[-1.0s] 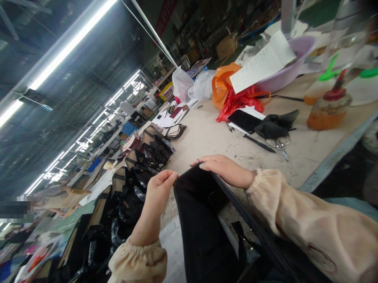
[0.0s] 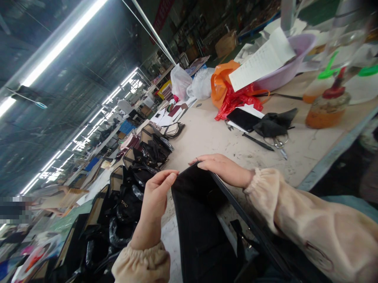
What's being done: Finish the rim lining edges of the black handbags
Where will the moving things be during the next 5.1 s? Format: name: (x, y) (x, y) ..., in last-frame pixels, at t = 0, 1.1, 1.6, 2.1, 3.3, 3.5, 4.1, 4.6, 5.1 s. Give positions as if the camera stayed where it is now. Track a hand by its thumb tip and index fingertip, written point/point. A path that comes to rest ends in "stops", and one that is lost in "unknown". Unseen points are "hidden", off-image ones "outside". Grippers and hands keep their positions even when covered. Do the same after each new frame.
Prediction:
black handbag with wrapped handles: (210, 228) (210, 233) (191, 232) (221, 281) (237, 247) (237, 250) (236, 252) (239, 256) outside
left hand: (176, 176)/(176, 173) (185, 175)/(185, 176) (158, 186)/(159, 190) (180, 221)/(187, 220) (211, 254)/(212, 238) (212, 259)/(210, 240) (200, 233)/(199, 234) (195, 211)/(201, 210) (231, 247)/(231, 230)
right hand: (199, 165)/(188, 166) (206, 161)/(195, 162) outside/(264, 216) (112, 165)/(137, 169) (174, 151)/(179, 148) (176, 153)/(182, 150) (169, 162)/(176, 160) (141, 139)/(156, 139) (150, 112)/(168, 119)

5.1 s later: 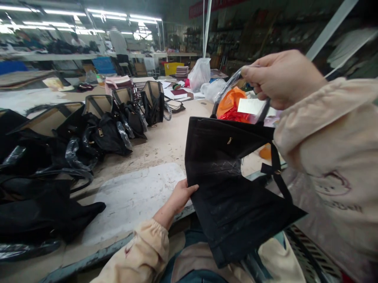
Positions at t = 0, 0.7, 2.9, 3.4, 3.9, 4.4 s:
black handbag with wrapped handles: (233, 189) (234, 203) hidden (190, 161) (212, 180) (209, 179)
left hand: (201, 188)/(202, 182) (198, 193)/(198, 193) unknown
right hand: (244, 70)/(248, 82) (250, 90)/(248, 103) unknown

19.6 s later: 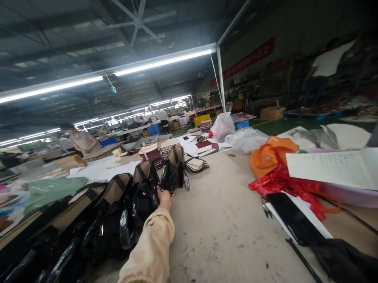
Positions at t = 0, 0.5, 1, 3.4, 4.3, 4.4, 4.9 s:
black handbag with wrapped handles: hidden (183, 170) (197, 192) outside hidden hidden hidden

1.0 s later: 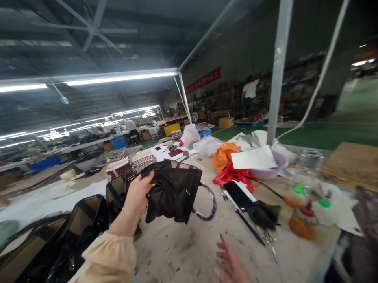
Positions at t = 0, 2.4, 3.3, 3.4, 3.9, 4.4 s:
black handbag with wrapped handles: (173, 191) outside outside outside outside outside
left hand: (156, 172)/(154, 170) outside outside outside outside outside

